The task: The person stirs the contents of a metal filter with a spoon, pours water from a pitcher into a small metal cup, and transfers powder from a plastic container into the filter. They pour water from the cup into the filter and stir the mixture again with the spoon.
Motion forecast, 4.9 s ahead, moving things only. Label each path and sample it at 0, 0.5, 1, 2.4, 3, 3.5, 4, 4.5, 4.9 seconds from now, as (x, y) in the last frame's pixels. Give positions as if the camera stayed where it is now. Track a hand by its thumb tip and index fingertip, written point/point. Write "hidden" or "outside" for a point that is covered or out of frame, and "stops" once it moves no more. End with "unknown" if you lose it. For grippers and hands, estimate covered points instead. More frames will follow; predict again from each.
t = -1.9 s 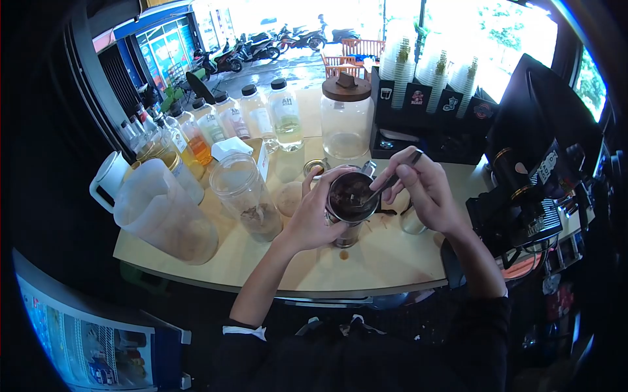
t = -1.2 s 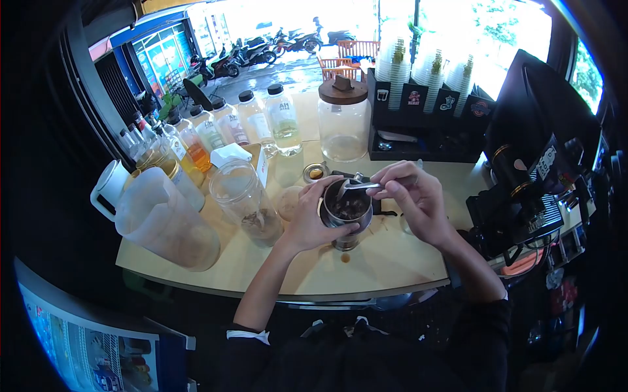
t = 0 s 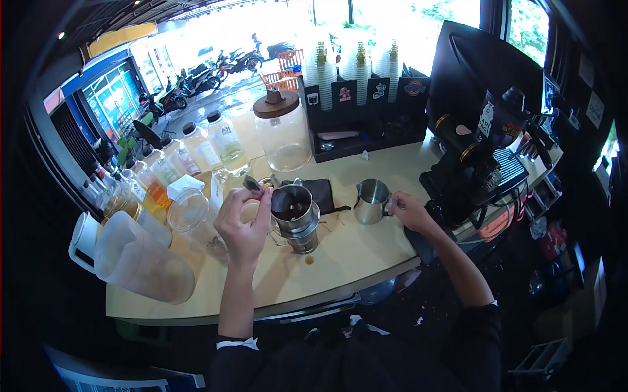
metal spoon: (259, 187) (249, 194) (246, 191) (245, 193) (251, 196) stops
small steel pitcher: (372, 201) (355, 190) (303, 169) (289, 167) (283, 169) (299, 168) (290, 172) (290, 174) (327, 179)
left hand: (266, 190)/(258, 192) (248, 188)/(239, 188) (247, 186)/(237, 186) (244, 189)/(234, 188) (251, 193)/(240, 190) stops
right hand: (390, 203)/(391, 202) (376, 175)/(378, 182) (324, 138)/(335, 143) (308, 140)/(326, 140) (305, 144)/(319, 142) (323, 140)/(338, 140) (324, 143)/(339, 143) (322, 147)/(335, 148) (361, 154)/(370, 158)

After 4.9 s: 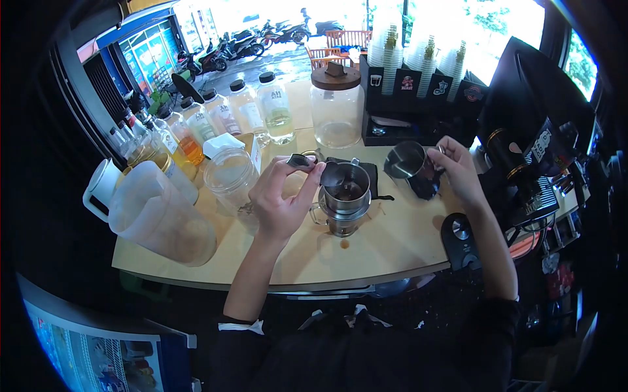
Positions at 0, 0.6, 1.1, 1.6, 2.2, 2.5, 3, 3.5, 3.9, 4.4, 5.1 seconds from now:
metal spoon: (316, 168) (314, 171) (337, 178) (369, 179) (357, 181) (352, 184) (360, 179) (362, 183) (384, 185) (382, 173) (394, 170)
small steel pitcher: (412, 168) (413, 197) (411, 202) stops
left hand: (316, 166)/(305, 158) (322, 166)/(312, 160) (343, 172)/(344, 164) (352, 202)/(327, 158) (362, 207)/(338, 164) (355, 212)/(340, 164) (349, 211)/(342, 157) (347, 213)/(349, 158) (347, 212)/(352, 157) (350, 213)/(357, 158) (352, 202)/(352, 149)
right hand: (428, 148)/(436, 154) (433, 185)/(438, 190) (419, 177)/(423, 163) (374, 178)/(371, 170) (373, 190)/(370, 178) (373, 196)/(368, 181) (381, 192)/(375, 180) (385, 192)/(379, 183) (408, 172)/(386, 177) (402, 156)/(385, 162) (426, 157)/(415, 151)

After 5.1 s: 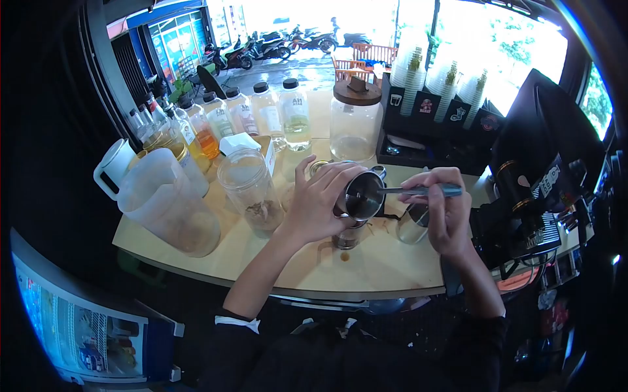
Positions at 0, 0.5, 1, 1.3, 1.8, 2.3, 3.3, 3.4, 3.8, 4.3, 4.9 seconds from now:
metal spoon: (402, 191) (406, 203) (435, 198) (409, 238) (381, 247) (386, 249) stops
small steel pitcher: (413, 223) (413, 223) (413, 223) (413, 223) (413, 223) (416, 220) (418, 176) (410, 170) (397, 166) (395, 168) (399, 171)
metal coffee filter: (360, 196) (361, 195) (355, 193) (354, 191) (346, 195) (351, 196) (353, 191) stops
left hand: (358, 217)/(364, 166) (360, 216)/(362, 166) (357, 218)/(352, 163) (360, 214)/(345, 162) (358, 208)/(336, 170) (360, 209)/(340, 170) (362, 215)/(349, 168) (359, 215)/(348, 168) (350, 217)/(349, 166) (355, 216)/(351, 166) (354, 211)/(343, 163)
right hand: (433, 182)/(424, 175) (429, 210)/(429, 197) (476, 228)/(463, 218) (418, 256)/(415, 245) (396, 275)/(391, 266) (445, 220)/(445, 207) (444, 159)/(445, 169) (436, 152)/(439, 162) (409, 147)/(420, 151) (404, 149)/(419, 151) (413, 153)/(427, 155)

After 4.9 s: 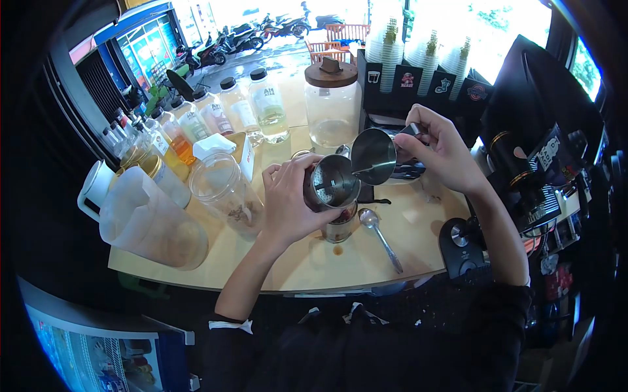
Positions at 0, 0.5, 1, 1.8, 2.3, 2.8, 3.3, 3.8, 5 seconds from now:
small steel pitcher: (385, 156) (374, 155) (381, 150) (418, 190) (425, 203) (418, 202) (416, 203) (414, 206) (404, 211)
metal coffee filter: (333, 183) (336, 189) (334, 190) (332, 191) (330, 190) (329, 191) (331, 193) (335, 196) (323, 204)
left hand: (339, 206)/(320, 156) (350, 209)/(316, 167) (348, 210)/(311, 168) (336, 210)/(316, 162) (340, 214)/(317, 163) (342, 210)/(317, 162) (342, 213)/(320, 163) (341, 220)/(327, 165) (249, 221)/(226, 186)
right hand: (398, 137)/(414, 137) (381, 131)/(391, 131) (389, 124)/(411, 127) (430, 168)/(439, 174) (438, 187)/(445, 194) (437, 189)/(440, 197) (438, 195)/(438, 203) (436, 203)/(434, 208) (211, 213)/(193, 185)

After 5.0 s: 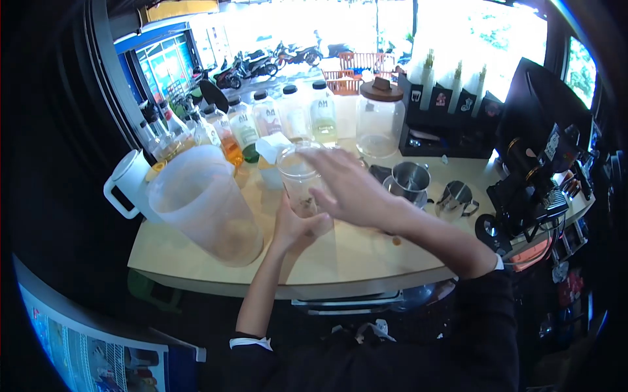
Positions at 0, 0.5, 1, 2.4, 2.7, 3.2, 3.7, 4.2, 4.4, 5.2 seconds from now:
clear plastic powder jar: (304, 183) (305, 209) (307, 217) (307, 217) (307, 216) (309, 215) (316, 201) (318, 198) (315, 197) (297, 187)
white plastic spoon: hidden (296, 207) hidden (303, 221) (305, 222) (311, 223) (322, 204) (330, 193) (341, 184) (439, 170)
left hand: (322, 209)/(299, 177) (323, 222)/(291, 183) (320, 215)/(293, 188) (327, 223)/(294, 188) (324, 226)/(293, 187) (325, 227)/(294, 187) (324, 218)/(290, 184) (322, 220)/(291, 184) (328, 220)/(295, 184) (323, 215)/(288, 181)
right hand: (315, 184)/(303, 154) (312, 221)/(310, 219) (318, 231)/(311, 221) (333, 226)/(329, 224) (331, 223)/(329, 222) (344, 221)/(336, 221) (354, 198)/(343, 196) (366, 186)/(354, 186) (380, 177)/(370, 177) (463, 174)/(456, 171)

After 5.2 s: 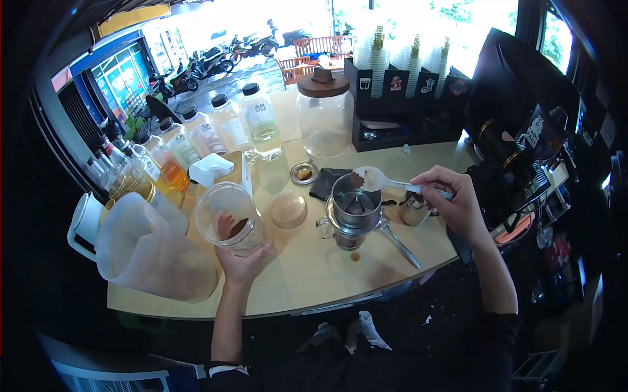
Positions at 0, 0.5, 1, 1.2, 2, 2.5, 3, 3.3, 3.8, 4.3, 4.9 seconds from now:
small steel pitcher: (414, 209) (414, 209) (414, 209) (414, 209) (414, 209) (414, 209) (418, 201) (418, 203) (420, 200) (416, 166) (400, 165)
white plastic spoon: (392, 183) (392, 185) (386, 198) (381, 198) hidden hidden hidden hidden hidden hidden hidden
right hand: (423, 186)/(414, 181) (428, 193)/(419, 187) (428, 207)/(418, 200) (427, 208)/(416, 201) (245, 222)/(236, 211) (411, 214)/(412, 202) (441, 198)/(433, 200) (438, 203)/(436, 210) (441, 196)/(441, 201) (442, 142)/(449, 152) (411, 140)/(429, 149)

